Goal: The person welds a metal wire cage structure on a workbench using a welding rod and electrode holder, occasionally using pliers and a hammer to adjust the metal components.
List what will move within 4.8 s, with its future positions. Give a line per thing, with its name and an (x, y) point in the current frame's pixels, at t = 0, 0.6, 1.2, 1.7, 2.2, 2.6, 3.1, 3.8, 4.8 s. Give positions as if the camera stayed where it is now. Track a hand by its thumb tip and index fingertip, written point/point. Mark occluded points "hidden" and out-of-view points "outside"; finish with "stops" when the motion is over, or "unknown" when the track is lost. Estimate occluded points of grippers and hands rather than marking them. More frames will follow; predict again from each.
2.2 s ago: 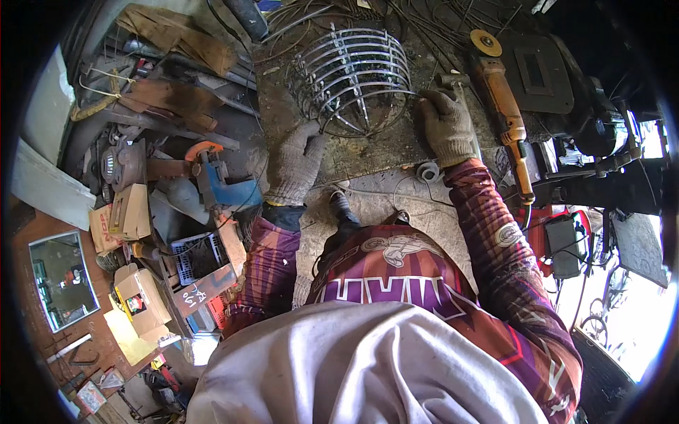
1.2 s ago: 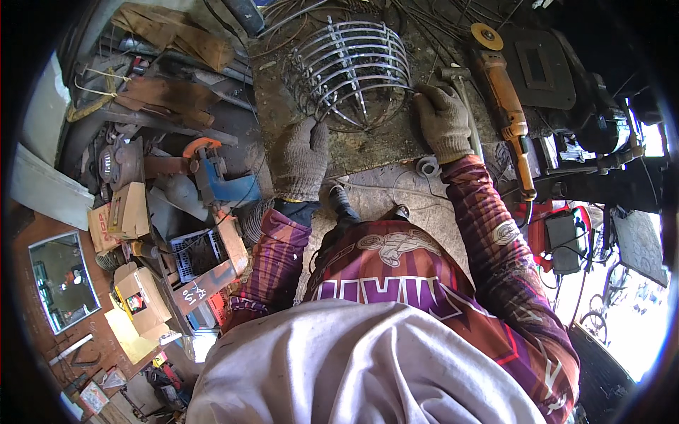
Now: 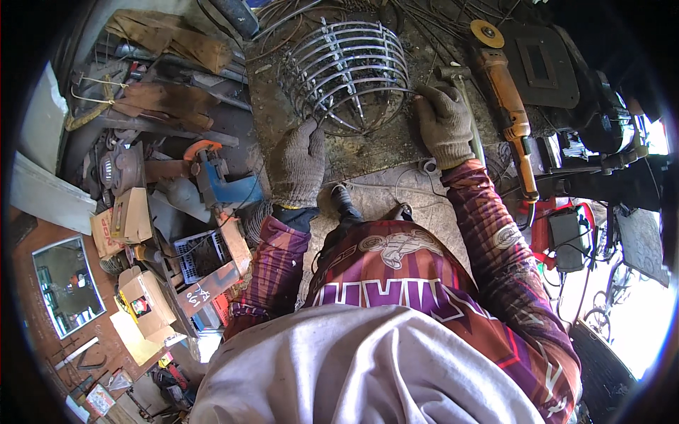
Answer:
left hand: (321, 132)/(312, 124) (310, 137)/(305, 120) (321, 133)/(313, 122) (321, 128)/(312, 120) (317, 127)/(306, 120) (309, 130)/(299, 123) (305, 129)/(296, 122) (306, 128)/(299, 117) (314, 125)/(303, 119)

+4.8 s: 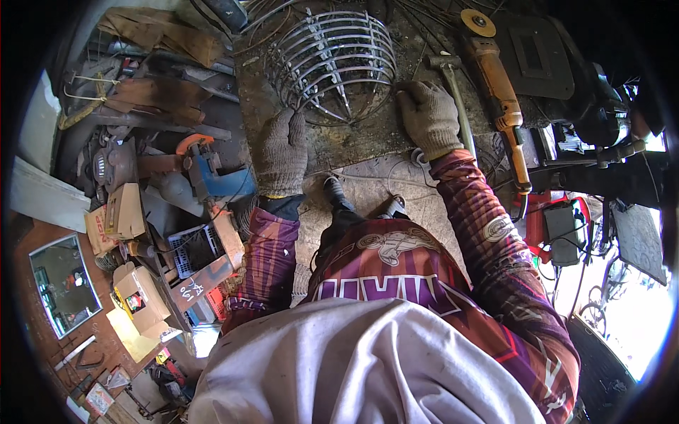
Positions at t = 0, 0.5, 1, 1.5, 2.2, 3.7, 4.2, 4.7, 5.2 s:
right hand: (402, 93)/(401, 86) (404, 92)/(401, 85) (403, 94)/(402, 88) (401, 93)/(402, 86) (401, 92)/(401, 87) (402, 185)/(393, 178) (418, 222)/(416, 218) (418, 212)/(415, 206) (416, 105)/(413, 91)

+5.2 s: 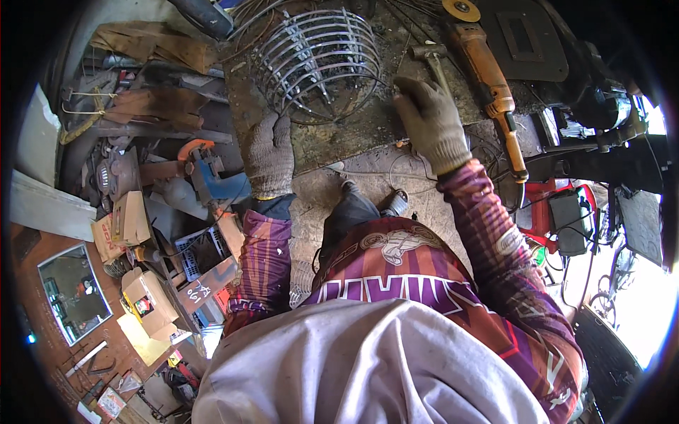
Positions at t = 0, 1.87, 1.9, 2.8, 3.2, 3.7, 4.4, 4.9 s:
right hand: (401, 98)/(398, 84) (407, 154)/(409, 118) (409, 167)/(408, 131) (425, 167)/(418, 146) (454, 164)/(449, 140) (532, 160)/(536, 143) (598, 150)/(598, 149) (612, 144)/(596, 128)

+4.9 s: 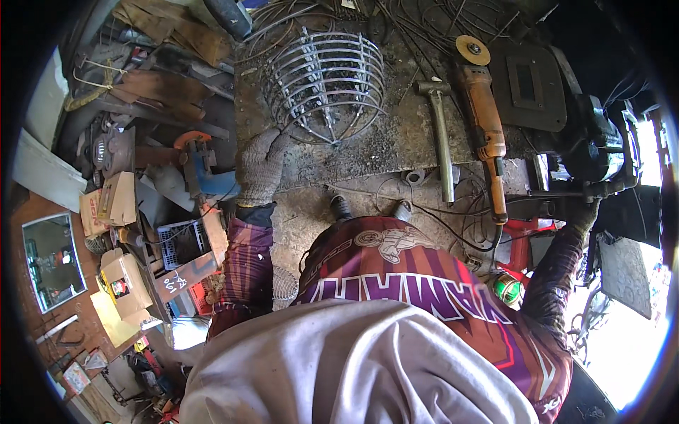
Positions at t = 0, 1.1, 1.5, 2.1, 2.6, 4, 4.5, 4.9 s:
electrode holder with welding rod: (608, 188) (562, 147) (478, 81) (514, 88) (482, 118) (333, 58) (346, 61) (343, 61)
right hand: (599, 196)/(586, 179) (565, 198)/(573, 176) (521, 158)/(535, 130) (565, 169)/(555, 150) (545, 233)/(554, 199) (491, 165)/(500, 113) (495, 165)/(500, 111) (496, 163)/(498, 107)

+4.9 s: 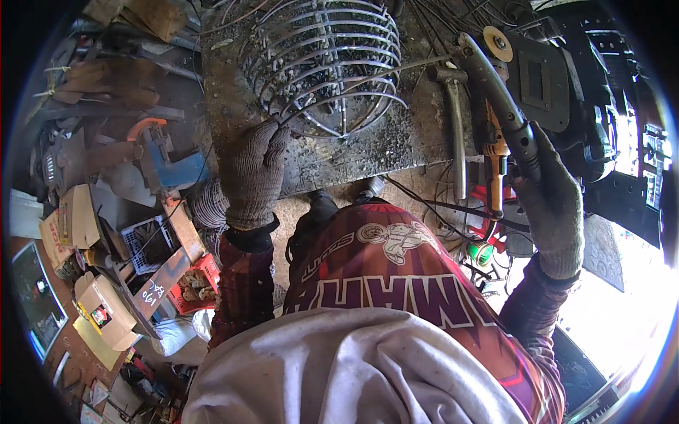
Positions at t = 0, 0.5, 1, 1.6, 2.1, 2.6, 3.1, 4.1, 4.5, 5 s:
electrode holder with welding rod: (505, 108) (505, 106) (512, 94) (508, 91) (506, 90) (510, 93) (525, 133) (510, 164) (494, 167) (523, 159)
right hand: (525, 179)/(533, 122) (527, 176)/(535, 122) (535, 176)/(541, 117) (535, 174)/(541, 112) (534, 176)/(538, 114) (534, 178)/(541, 117) (533, 201)/(548, 156) (497, 232)/(526, 185) (497, 230)/(517, 182) (506, 229)/(534, 185)

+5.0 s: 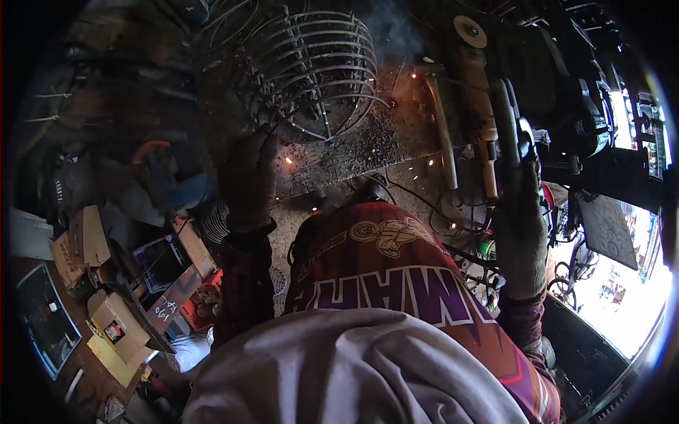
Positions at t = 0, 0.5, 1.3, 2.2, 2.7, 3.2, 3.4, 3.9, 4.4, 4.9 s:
electrode holder with welding rod: (509, 140) (482, 143) (490, 152) (497, 143) (480, 147) (490, 138) (494, 139) (497, 119) (482, 124) (472, 122)
right hand: (501, 212)/(524, 164) (489, 211)/(507, 162) (488, 213)/(505, 164) (491, 210)/(516, 166) (481, 209)/(489, 166) (489, 206)/(506, 163) (490, 206)/(511, 162) (488, 201)/(510, 150) (488, 209)/(498, 147) (485, 206)/(495, 138)

